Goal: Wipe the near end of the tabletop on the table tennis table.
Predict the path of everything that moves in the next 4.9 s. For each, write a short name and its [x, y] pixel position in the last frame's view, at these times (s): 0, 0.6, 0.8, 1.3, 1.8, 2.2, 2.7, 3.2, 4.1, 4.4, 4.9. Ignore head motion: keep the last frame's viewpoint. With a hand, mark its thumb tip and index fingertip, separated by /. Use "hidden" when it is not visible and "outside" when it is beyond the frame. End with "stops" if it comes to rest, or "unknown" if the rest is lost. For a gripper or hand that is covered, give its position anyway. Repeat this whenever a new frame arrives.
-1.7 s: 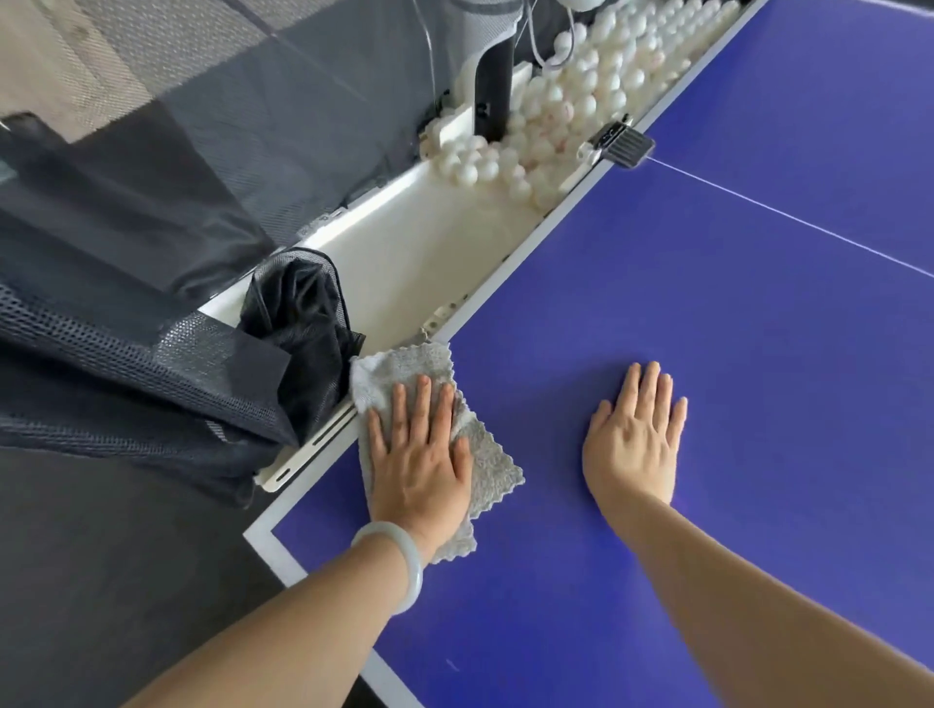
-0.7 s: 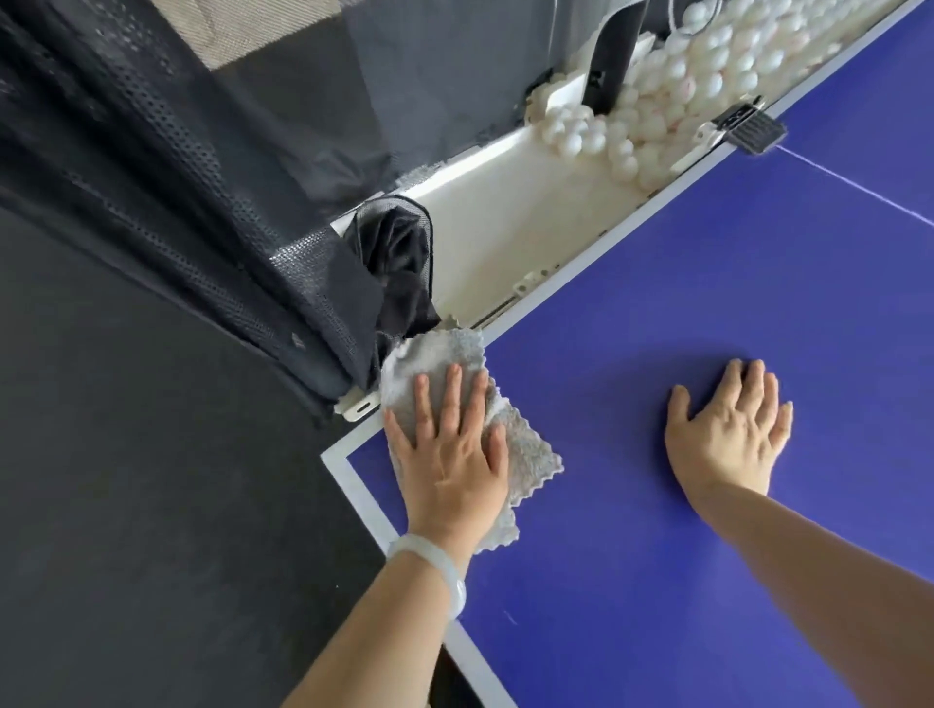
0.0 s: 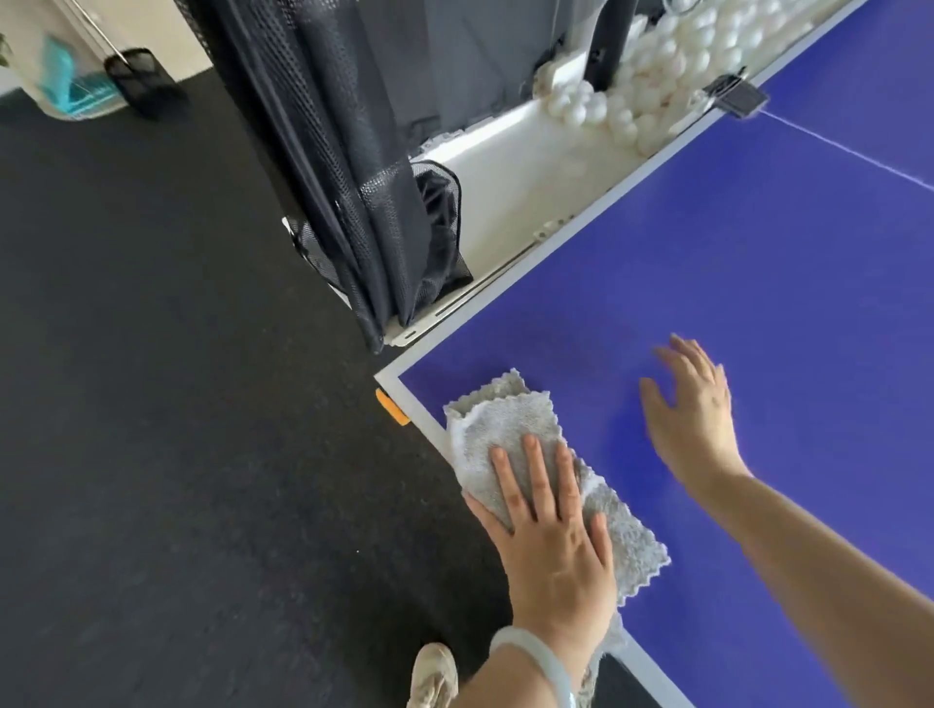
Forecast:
gray cleaning cloth: [549, 504] [577, 523] [654, 549] [715, 616] [855, 672] [749, 568] [776, 534] outside outside outside [933, 380]
left hand: [594, 513]/[557, 453] [477, 381]/[473, 333] [474, 393]/[470, 341] [475, 392]/[471, 341] [691, 397]/[696, 347] [684, 388]/[686, 342] [680, 391]/[681, 346] [690, 391]/[688, 345] [880, 380]/[867, 332] stops
right hand: [653, 383]/[654, 352] [517, 467]/[530, 419] [624, 467]/[662, 429] [677, 534]/[689, 479] [813, 580]/[829, 525] [714, 501]/[740, 446] [765, 479]/[803, 441] outside outside outside [901, 326]/[908, 289]

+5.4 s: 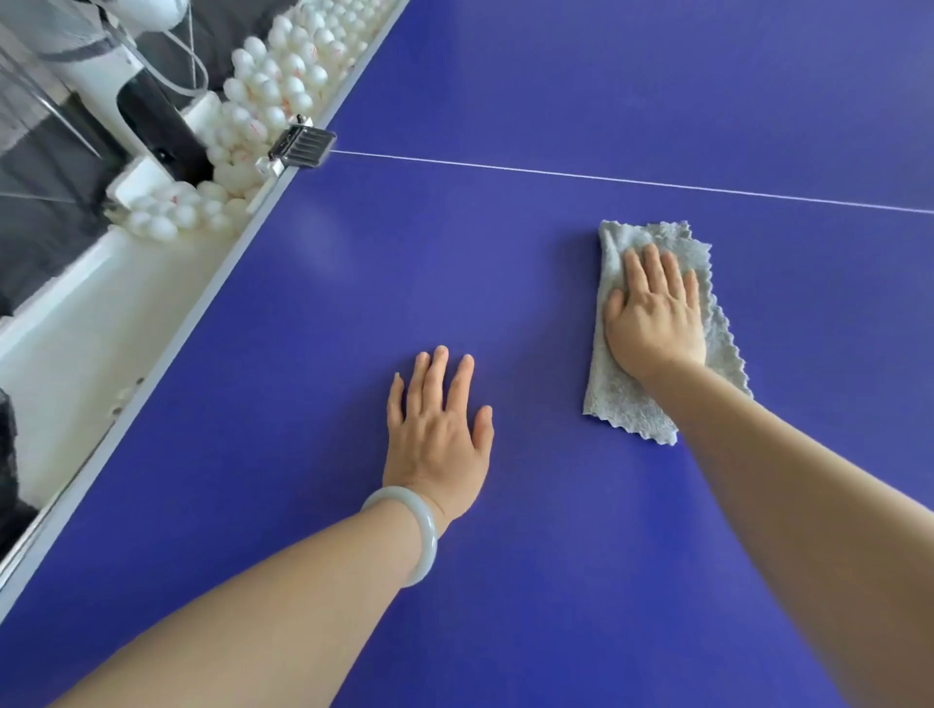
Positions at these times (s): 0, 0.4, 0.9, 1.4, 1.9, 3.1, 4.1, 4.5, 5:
gray cleaning cloth: [661, 330] [649, 564] outside outside outside outside outside outside outside
left hand: [481, 407]/[460, 358] [479, 411]/[461, 364] [475, 413]/[459, 372] [718, 624]/[733, 549] [720, 623]/[727, 547] [719, 628]/[714, 551] [862, 476]/[838, 412] [867, 476]/[833, 414] [879, 478]/[827, 417]
right hand: [622, 289]/[636, 251] [622, 491]/[669, 441] outside outside outside outside outside outside outside

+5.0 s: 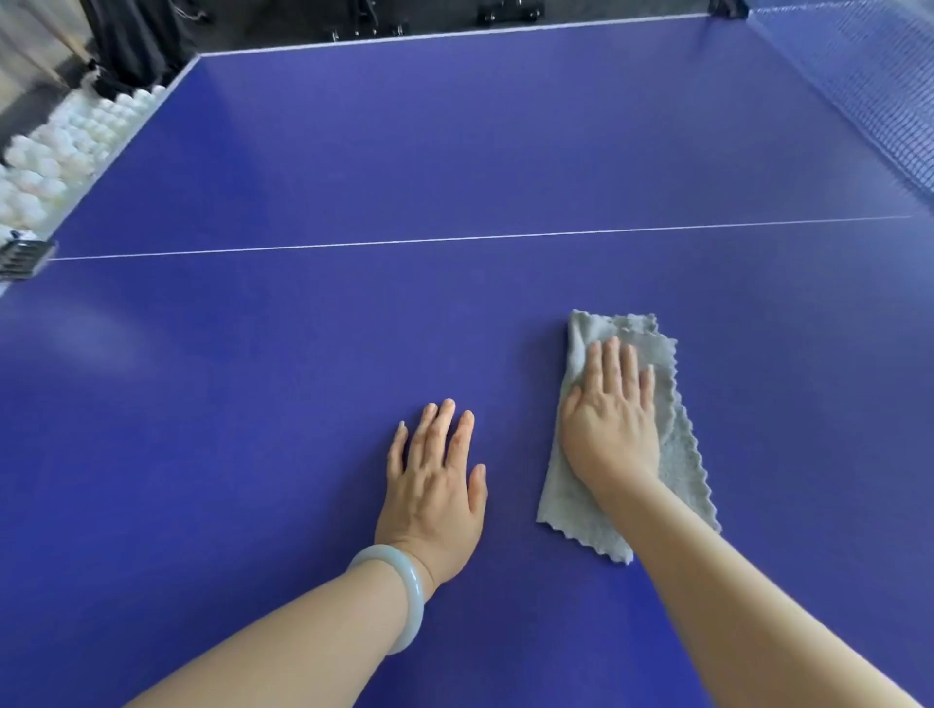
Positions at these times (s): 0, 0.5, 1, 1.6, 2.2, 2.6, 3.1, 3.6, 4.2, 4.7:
gray cleaning cloth: [625, 434] [651, 327] [870, 610] outside outside outside outside outside outside [743, 302]
left hand: [474, 464]/[463, 418] [477, 464]/[465, 417] [477, 468]/[462, 418] [683, 575]/[697, 505] [693, 576]/[691, 509] [692, 575]/[691, 510] [704, 584]/[692, 514] [734, 419]/[734, 364] [730, 391]/[699, 351] [716, 398]/[686, 365]
right hand: [586, 385]/[608, 342] [619, 294]/[635, 266] [831, 540]/[868, 491] [718, 610]/[765, 552] outside/[771, 694] outside outside outside outside [708, 266]/[698, 234]

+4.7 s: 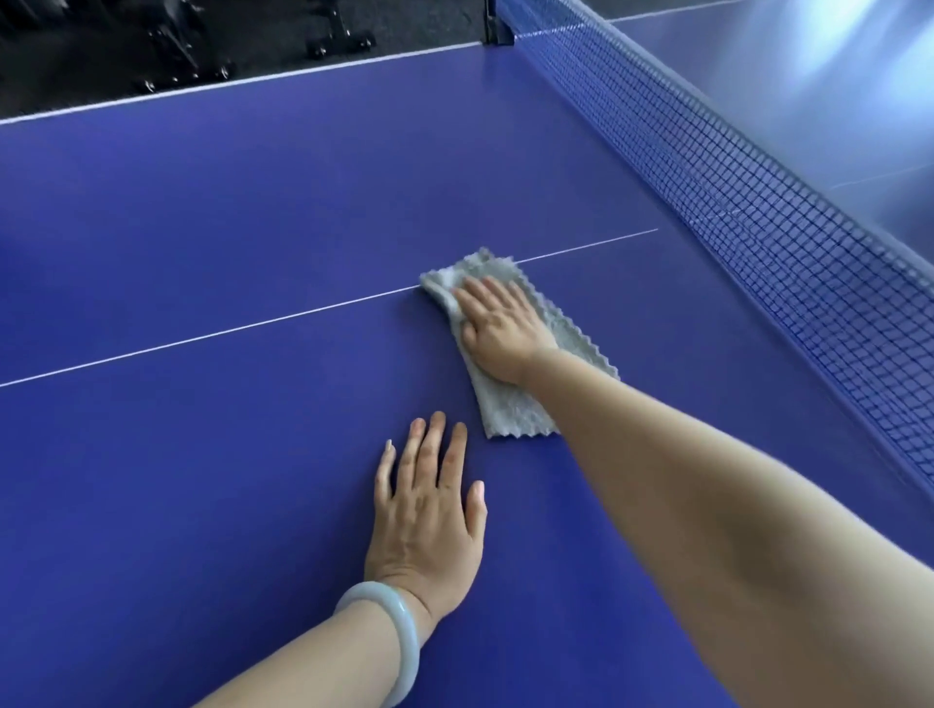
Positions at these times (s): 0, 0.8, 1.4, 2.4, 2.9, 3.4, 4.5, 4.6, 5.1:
gray cleaning cloth: [514, 347] [855, 701] [805, 603] [918, 667] outside outside outside outside outside
left hand: [472, 483]/[453, 440] [482, 487]/[454, 437] [633, 499]/[613, 446] [622, 498]/[619, 441] outside outside/[852, 704] outside outside outside
right hand: [467, 319]/[457, 284] [785, 585]/[830, 519] [729, 516]/[713, 451] [867, 567]/[907, 513] [891, 627]/outside outside outside outside outside

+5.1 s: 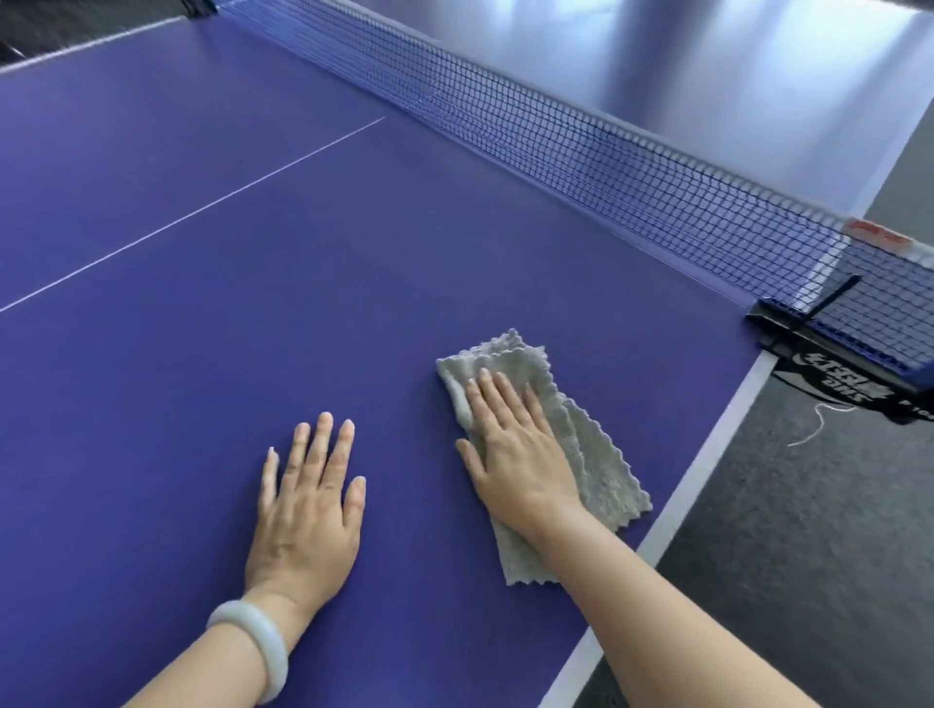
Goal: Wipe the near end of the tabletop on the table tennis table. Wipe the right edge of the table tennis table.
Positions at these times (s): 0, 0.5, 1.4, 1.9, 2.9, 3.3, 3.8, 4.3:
gray cleaning cloth: [537, 453] [518, 617] outside outside hidden hidden hidden hidden
left hand: [359, 480]/[341, 430] [341, 496]/[341, 451] outside outside unknown
right hand: [465, 436]/[473, 378] [445, 597]/[408, 600] outside outside unknown

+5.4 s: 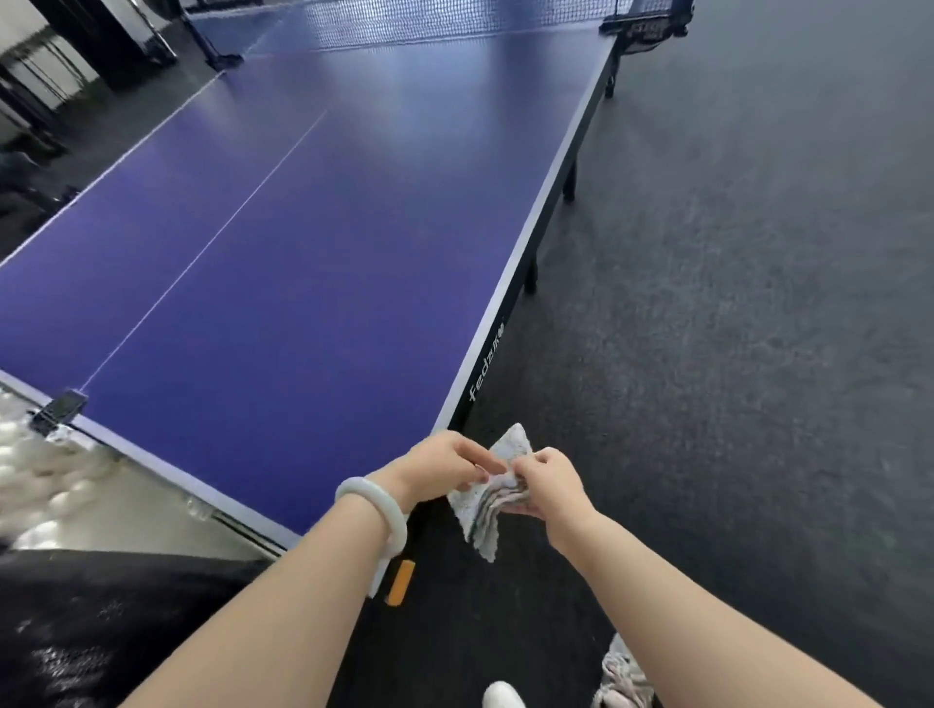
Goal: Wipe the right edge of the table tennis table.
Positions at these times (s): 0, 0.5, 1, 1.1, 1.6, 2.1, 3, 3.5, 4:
gray cleaning cloth: [492, 492] [422, 491] hidden hidden hidden [427, 476] [426, 477] [426, 479] [417, 494]
left hand: [477, 471]/[507, 469] [428, 386]/[424, 362] unknown
right hand: [514, 467]/[519, 469] [455, 466]/[446, 472] unknown

